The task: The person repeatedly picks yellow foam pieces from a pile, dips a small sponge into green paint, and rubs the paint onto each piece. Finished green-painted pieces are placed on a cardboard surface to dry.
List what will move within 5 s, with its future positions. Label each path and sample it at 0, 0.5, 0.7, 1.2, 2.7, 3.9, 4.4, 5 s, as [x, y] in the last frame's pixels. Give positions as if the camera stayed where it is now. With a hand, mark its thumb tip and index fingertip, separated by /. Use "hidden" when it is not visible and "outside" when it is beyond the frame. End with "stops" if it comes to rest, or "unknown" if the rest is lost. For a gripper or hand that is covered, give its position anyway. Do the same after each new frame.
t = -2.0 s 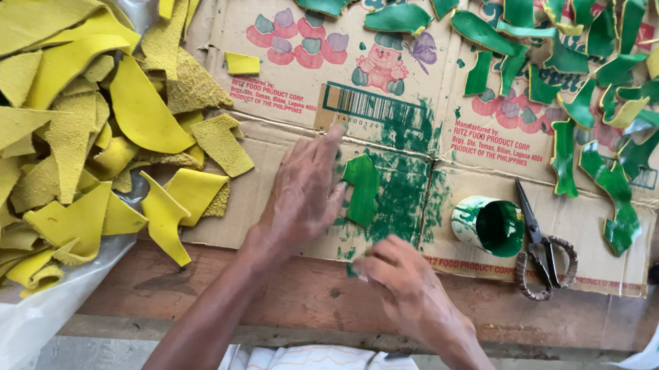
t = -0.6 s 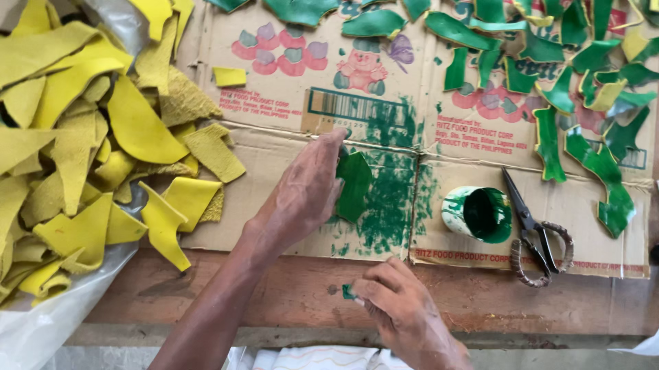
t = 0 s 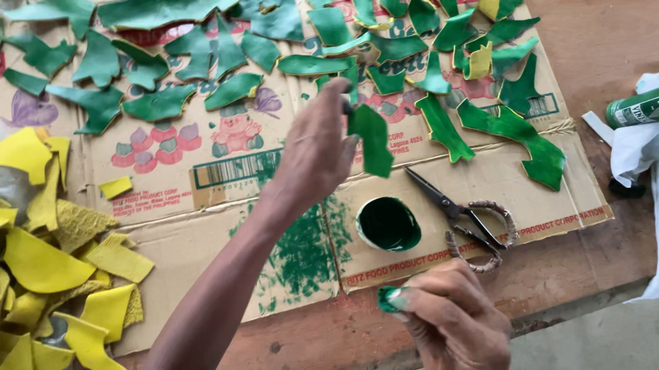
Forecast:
small green paint sponge: [389, 299] [429, 251] [412, 252] [260, 226] [334, 234] [391, 203] [380, 213] [364, 226]
broad green-painted foam piece: [371, 140] [394, 119] stops
small foam piece shaped like a 1: [119, 260] [119, 260] [119, 260] [119, 260] [241, 227] [277, 243] stops
left hand: [353, 139]/[345, 83] [358, 119]/[364, 100] [322, 154]/[323, 148] [18, 358]/[35, 339] [239, 264]/[219, 222] [244, 248]/[246, 218] [248, 236]/[246, 219] [248, 242]/[246, 227]
right hand: [384, 303]/[399, 289] [430, 257]/[441, 245] [417, 256]/[425, 245] [267, 233]/[261, 221] [339, 236]/[343, 226] [398, 204]/[391, 199] [395, 206]/[387, 202] [370, 227]/[371, 223]

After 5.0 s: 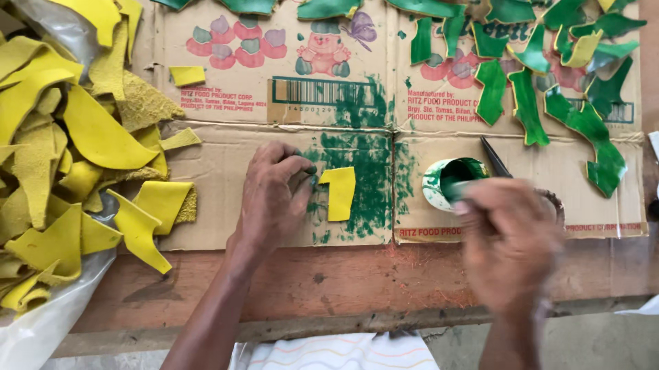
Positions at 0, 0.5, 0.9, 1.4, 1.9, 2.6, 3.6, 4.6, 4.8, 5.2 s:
small green paint sponge: [453, 191] [338, 171] [334, 230] [338, 218] [329, 212] [344, 187] hidden [348, 178] [341, 177] [332, 165]
small foam piece shaped like a 1: [340, 192] [333, 193] [333, 190] [333, 189] [332, 186] [332, 193] [335, 208] [344, 193] [338, 192] [334, 186]
left hand: [307, 185]/[309, 168] [312, 185]/[310, 172] [310, 186]/[305, 181] [308, 187]/[305, 181] [310, 186]/[304, 179] [311, 188]/[313, 171] [294, 183]/[293, 164] [321, 196]/[302, 173] [328, 222]/[312, 186] [312, 191]/[306, 177]
right hand: [460, 193]/[463, 189] [347, 176]/[341, 165] [348, 224]/[339, 222] [346, 213]/[338, 205] [341, 212]/[334, 207] [347, 191]/[347, 184] [340, 196]/[321, 185] [354, 186]/[351, 174] [349, 185]/[346, 172] [339, 175]/[331, 164]

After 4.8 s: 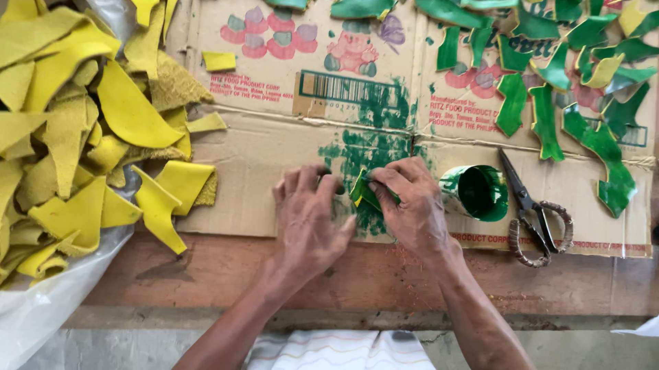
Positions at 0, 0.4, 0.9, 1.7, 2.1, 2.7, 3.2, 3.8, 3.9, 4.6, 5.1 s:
small green paint sponge: [368, 177] [361, 164] [350, 180] hidden hidden [372, 163] [368, 164] [371, 169] hidden hidden hidden
small foam piece shaped like a 1: [364, 191] [360, 185] [362, 185] [366, 188] [366, 183] [363, 184] [363, 186] [364, 187] [362, 189] [360, 175] [360, 185]
left hand: [351, 220]/[339, 183] [337, 188]/[333, 174] [335, 183]/[327, 169] [338, 180]/[340, 168] [340, 181]/[340, 172] [337, 178]/[338, 169] [338, 179]/[338, 170] [341, 183]/[339, 172] [338, 182]/[336, 171] [334, 176]/[326, 164] [336, 177]/[331, 161]
right hand: [375, 185]/[373, 172] [365, 174]/[360, 163] [367, 181]/[355, 176] [368, 166]/[361, 159] [393, 168]/[387, 164] [378, 166]/[372, 158] [379, 170]/[373, 161] [378, 172]/[372, 169] [371, 168]/[365, 161] [369, 199]/[354, 197] [373, 185]/[362, 182]

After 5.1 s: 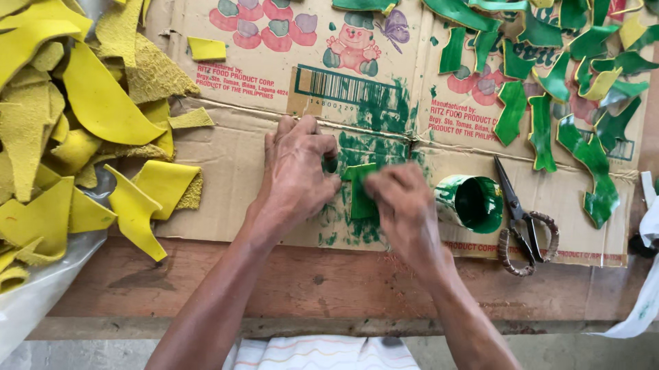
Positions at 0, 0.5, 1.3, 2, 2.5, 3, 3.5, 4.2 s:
small green paint sponge: hidden hidden [377, 272] [527, 262] [547, 253] [461, 260] [383, 227] [390, 229]
small foam piece shaped like a 1: [360, 190] [362, 188] [368, 187] [468, 123] [500, 105] stops
left hand: [335, 180]/[330, 163] [332, 180]/[330, 164] [335, 177]/[352, 154] [434, 113]/[453, 94] [461, 97]/[483, 79] [228, 102]/[195, 54] [184, 72]/[159, 40] [154, 34]/[161, 28]
right hand: [373, 191]/[362, 187] [378, 216]/[370, 213] [385, 279]/[386, 269] [525, 270]/[542, 260] [544, 261]/[566, 253] [463, 264]/[478, 255] [388, 238]/[391, 226] [403, 233]/[398, 216]

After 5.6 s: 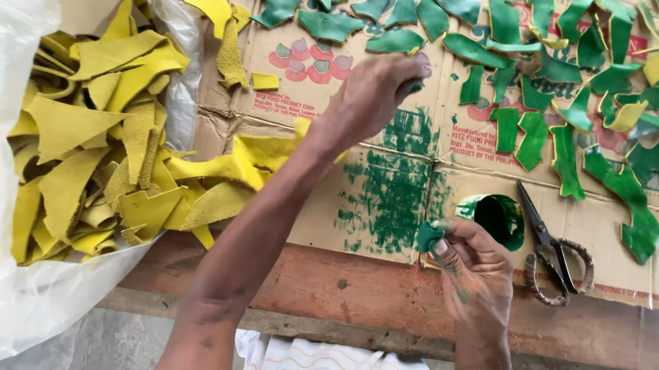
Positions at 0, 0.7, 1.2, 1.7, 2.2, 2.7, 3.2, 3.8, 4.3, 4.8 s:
small green paint sponge: [429, 237] [404, 230] [379, 224] [360, 215] [331, 221] [344, 223] [405, 248] [421, 250] [431, 260] [434, 278]
curled yellow and green foam piece: hidden hidden hidden hidden hidden [108, 77] [305, 160] [304, 135] [355, 190] [388, 180]
large yellow foam piece: hidden [241, 47] [197, 95] stops
small bunch of yellow foam pieces: hidden [237, 203] [233, 194] [274, 181] [230, 197] [230, 197] hidden hidden hidden hidden
handful of yellow foam scraps: hidden hidden [75, 133] [75, 133] [116, 111] [86, 131] [267, 167] stops
left hand: [416, 79]/[419, 70] [270, 74]/[241, 56] [231, 210]/[236, 166] [286, 198]/[262, 145] [161, 169]/[100, 116] [128, 169]/[64, 131] [293, 244]/[290, 173] [278, 170]/[276, 147] [340, 194]/[358, 185] [379, 181]/[396, 141]
right hand: [439, 246]/[443, 224] [414, 239]/[416, 219] [389, 231]/[390, 211] [369, 221]/[369, 201] [341, 230]/[337, 212] [355, 230]/[352, 212] [413, 256]/[416, 237] [431, 260]/[436, 240] [438, 271]/[444, 250] [440, 288]/[444, 268]

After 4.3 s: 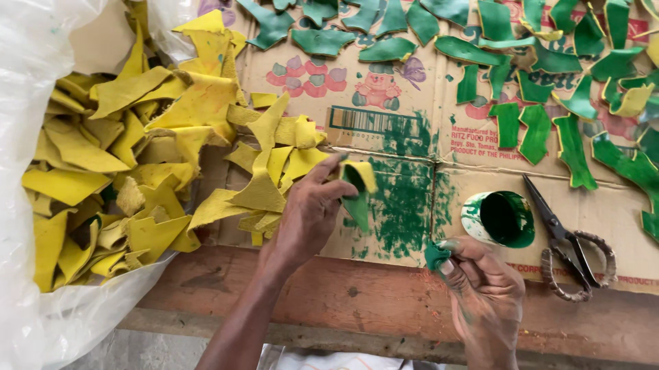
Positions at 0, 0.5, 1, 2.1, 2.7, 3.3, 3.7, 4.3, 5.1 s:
small green paint sponge: [437, 255] [441, 273] [446, 298] [510, 298] [434, 267] [447, 269] [451, 274] [491, 274] [507, 214]
curled yellow and green foam piece: [356, 191] [387, 179] [538, 171] [625, 230] stops
narrow tapered yellow foam piece: [304, 162] [304, 162] [304, 162] [304, 162] [341, 166] [387, 185] [391, 188] [396, 190] [398, 221]
left hand: [343, 195]/[359, 186] [379, 180]/[392, 140] [536, 179]/[559, 147] [501, 234]/[538, 210] [311, 175]/[328, 148] [370, 170]/[370, 139] [434, 209]/[418, 152] [389, 200]/[371, 183] [403, 199]/[397, 194]
right hand: [444, 265]/[449, 244] [447, 282]/[451, 263] [450, 306]/[453, 295] [510, 309]/[520, 292] [441, 279]/[444, 259] [452, 278]/[460, 259] [455, 283]/[464, 262] [495, 280]/[505, 269] [516, 225]/[513, 214]

